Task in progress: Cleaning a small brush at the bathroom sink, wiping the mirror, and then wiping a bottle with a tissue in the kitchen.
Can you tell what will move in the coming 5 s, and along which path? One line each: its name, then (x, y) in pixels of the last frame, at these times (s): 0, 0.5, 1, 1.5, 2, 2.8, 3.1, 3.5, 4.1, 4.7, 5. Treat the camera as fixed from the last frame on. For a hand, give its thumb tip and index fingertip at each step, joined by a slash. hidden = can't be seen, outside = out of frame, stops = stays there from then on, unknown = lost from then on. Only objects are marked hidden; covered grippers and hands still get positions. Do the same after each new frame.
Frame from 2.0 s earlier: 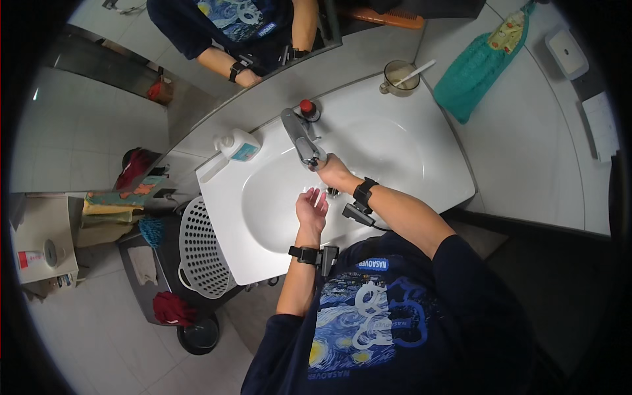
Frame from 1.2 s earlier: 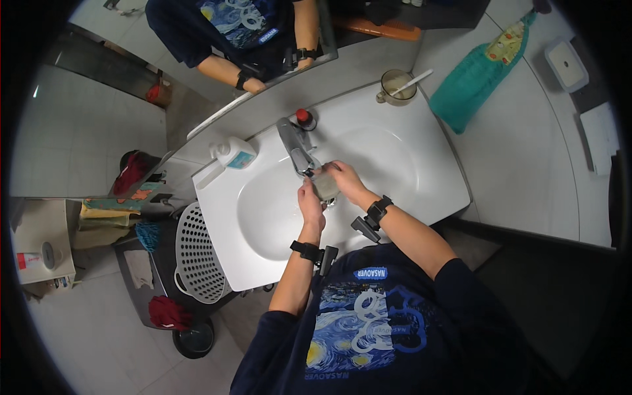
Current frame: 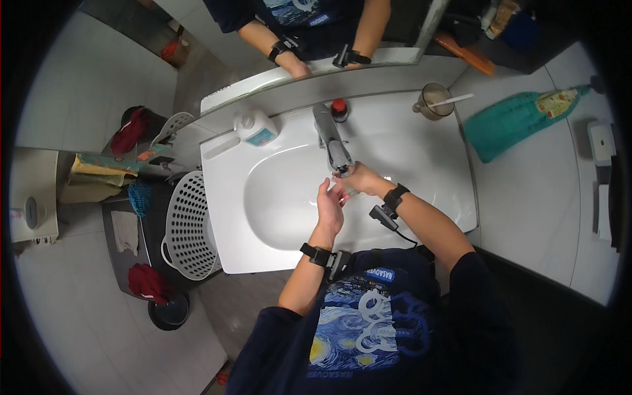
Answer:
gray-green oval sponge: (348, 186) (352, 172) (370, 166) (353, 144) (362, 141) (377, 137) (419, 168) (415, 194) (379, 211) (384, 215) (391, 223)
brown bottle with red cap: (340, 110) (340, 110) (340, 110) (340, 110) (341, 111) (369, 115) (410, 145) (400, 184) (338, 205) (351, 201) (360, 204)
chrome faucet lever: hidden hidden hidden (349, 143) hidden hidden (335, 134) stops
left hand: (327, 179)/(353, 182) (273, 200)/(278, 195) (274, 206)/(280, 198) (303, 194)/(306, 190) (306, 198)/(308, 192) (290, 206)/(296, 199) (282, 196)/(290, 190) (331, 188)/(331, 174) (346, 211)/(327, 199) (363, 211)/(330, 205) (369, 216)/(336, 204)
right hand: (332, 182)/(333, 176) (343, 171)/(345, 182) (359, 167)/(363, 169) (345, 147)/(347, 140) (342, 122)/(345, 101) (367, 115)/(374, 113) (408, 143)/(408, 135) (394, 179)/(386, 161) (355, 202)/(344, 181) (365, 199)/(351, 186) (372, 203)/(359, 190)

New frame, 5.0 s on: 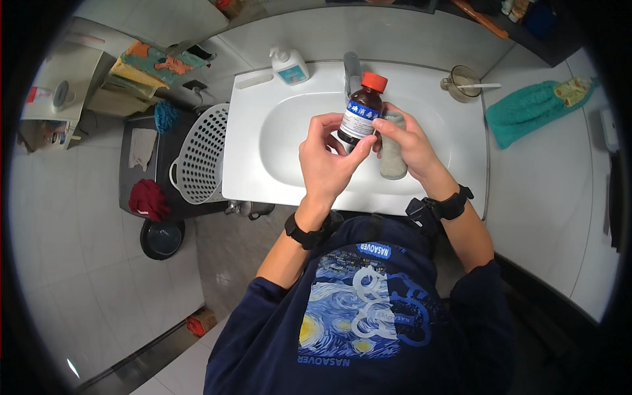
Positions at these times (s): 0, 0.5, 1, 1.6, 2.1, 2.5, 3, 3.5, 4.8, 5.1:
gray-green oval sponge: (392, 151) (393, 154) (397, 153) (381, 165) (428, 213) (421, 254) (411, 202) (377, 165) (373, 141) (356, 138)
brown bottle with red cap: (361, 111) (363, 112) (366, 115) (346, 146) (311, 79) (334, 71) (328, 62) stops
chrome faucet lever: (362, 89) (362, 89) (362, 89) (362, 89) (362, 89) (362, 89) (353, 92) stops
left hand: (372, 140)/(342, 122) (372, 143)/(341, 120) (372, 146)/(346, 121) (351, 161)/(345, 138) (327, 91)/(313, 78) (343, 85)/(330, 74) (350, 105)/(348, 94) (364, 111)/(360, 97) (361, 118)/(362, 115) (341, 126)/(352, 133)
right hand: (375, 121)/(367, 114) (379, 122)/(368, 116) (382, 123)/(371, 119) (359, 160)/(358, 140) (420, 200)/(423, 194) (419, 236)/(424, 231) (398, 190)/(405, 183) (360, 154)/(364, 148) (358, 125)/(368, 125) (339, 118)/(358, 118)

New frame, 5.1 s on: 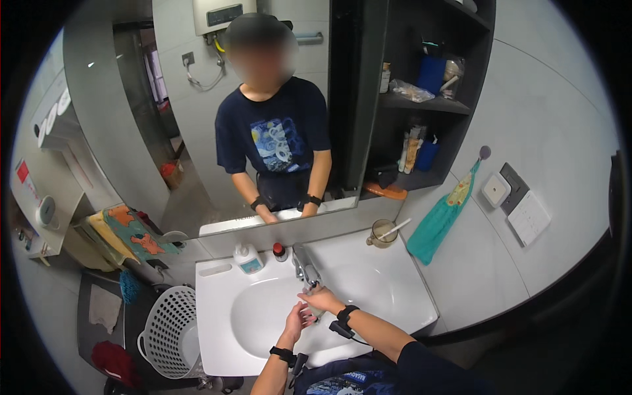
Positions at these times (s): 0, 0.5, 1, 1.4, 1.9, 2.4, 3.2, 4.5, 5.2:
gray-green oval sponge: (315, 308) (316, 300) (319, 299) (317, 296) (313, 292) (310, 288) hidden (316, 290) (323, 294)
left hand: (300, 302)/(309, 304) (322, 299)/(313, 293) (320, 292)/(319, 288) (303, 288)/(308, 300) (311, 281)/(312, 287) (314, 277)/(309, 282) (310, 277)/(304, 282) (310, 272)/(307, 274) (314, 282)/(313, 288)
right hand: (298, 296)/(311, 292) (310, 291)/(311, 288) (342, 301)/(339, 304) (368, 313)/(365, 313) (373, 313)/(369, 315) (371, 317)/(368, 318) (369, 317)/(366, 319) (368, 315)/(364, 319) (383, 304)/(378, 307)

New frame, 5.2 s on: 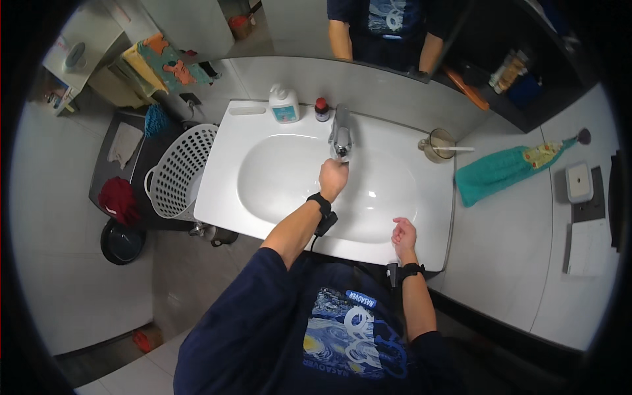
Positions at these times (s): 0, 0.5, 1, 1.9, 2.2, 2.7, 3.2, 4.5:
gray-green oval sponge: (348, 176) (352, 182) (343, 186) (359, 187) (360, 200) (387, 212) (362, 230) (385, 249)
left hand: (344, 159)/(341, 166) (353, 175)/(355, 172) (337, 172)/(348, 171) (348, 155)/(356, 151) (336, 182)/(343, 179) (296, 219)/(296, 213) (301, 238)/(291, 228) (289, 223)/(289, 224)
right hand: (402, 221)/(395, 220) (364, 196)/(362, 192) (340, 175)/(339, 175) (351, 184)/(354, 190) (349, 196)/(351, 202) (384, 205)/(382, 217) (359, 225)/(365, 229) (376, 254)/(395, 237)

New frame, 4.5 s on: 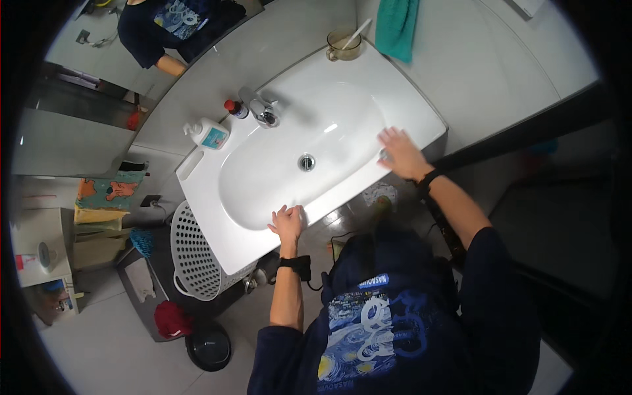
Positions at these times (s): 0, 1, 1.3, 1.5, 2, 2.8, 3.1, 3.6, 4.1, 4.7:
gray-green oval sponge: (383, 155) (390, 127) (387, 126) (386, 125) (390, 124) (399, 128) (402, 130) (401, 137) (392, 134) (331, 162)
left hand: (299, 207)/(300, 209) (346, 184)/(338, 181) (357, 172)/(365, 170) (356, 171)/(358, 171) (344, 187)/(342, 187) (326, 177)/(331, 178) (317, 169)/(325, 170) (323, 166)/(327, 170) (344, 175)/(341, 175) (344, 174)/(321, 164)
right hand: (380, 165)/(381, 140) (386, 135)/(385, 113) (385, 135)/(381, 112) (384, 135)/(379, 112) (389, 132)/(387, 108) (392, 136)/(405, 111) (394, 138)/(407, 112) (391, 144)/(405, 117) (387, 144)/(395, 119) (327, 165)/(326, 162)

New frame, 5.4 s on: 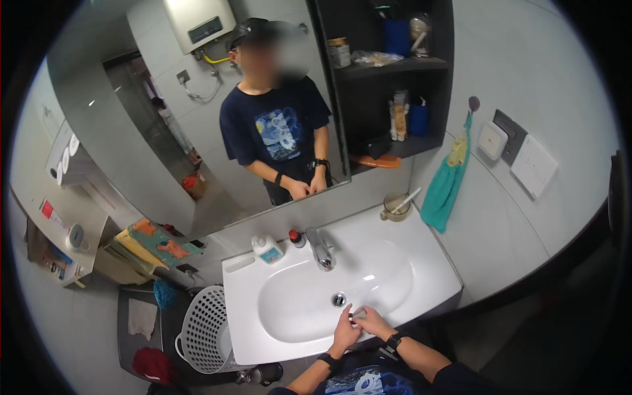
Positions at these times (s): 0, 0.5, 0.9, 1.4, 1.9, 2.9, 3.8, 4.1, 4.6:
gray-green oval sponge: (358, 315) (364, 310) (352, 307) (353, 319) (349, 329) (316, 345) (422, 305) (427, 313) (407, 316)
left hand: (363, 322)/(353, 309) (346, 326)/(344, 315) (349, 321)/(348, 317) (359, 325)/(351, 311) (349, 332)/(345, 329) (297, 348)/(295, 344) (316, 358)/(304, 350) (359, 351)/(351, 334) (311, 368)/(297, 351)
right hand: (354, 319)/(357, 313) (353, 308)/(361, 314) (345, 302)/(351, 306) (348, 324)/(349, 314) (357, 333)/(355, 318) (329, 338)/(335, 334) (436, 310)/(441, 312) (441, 320)/(444, 323) (422, 319)/(426, 323)

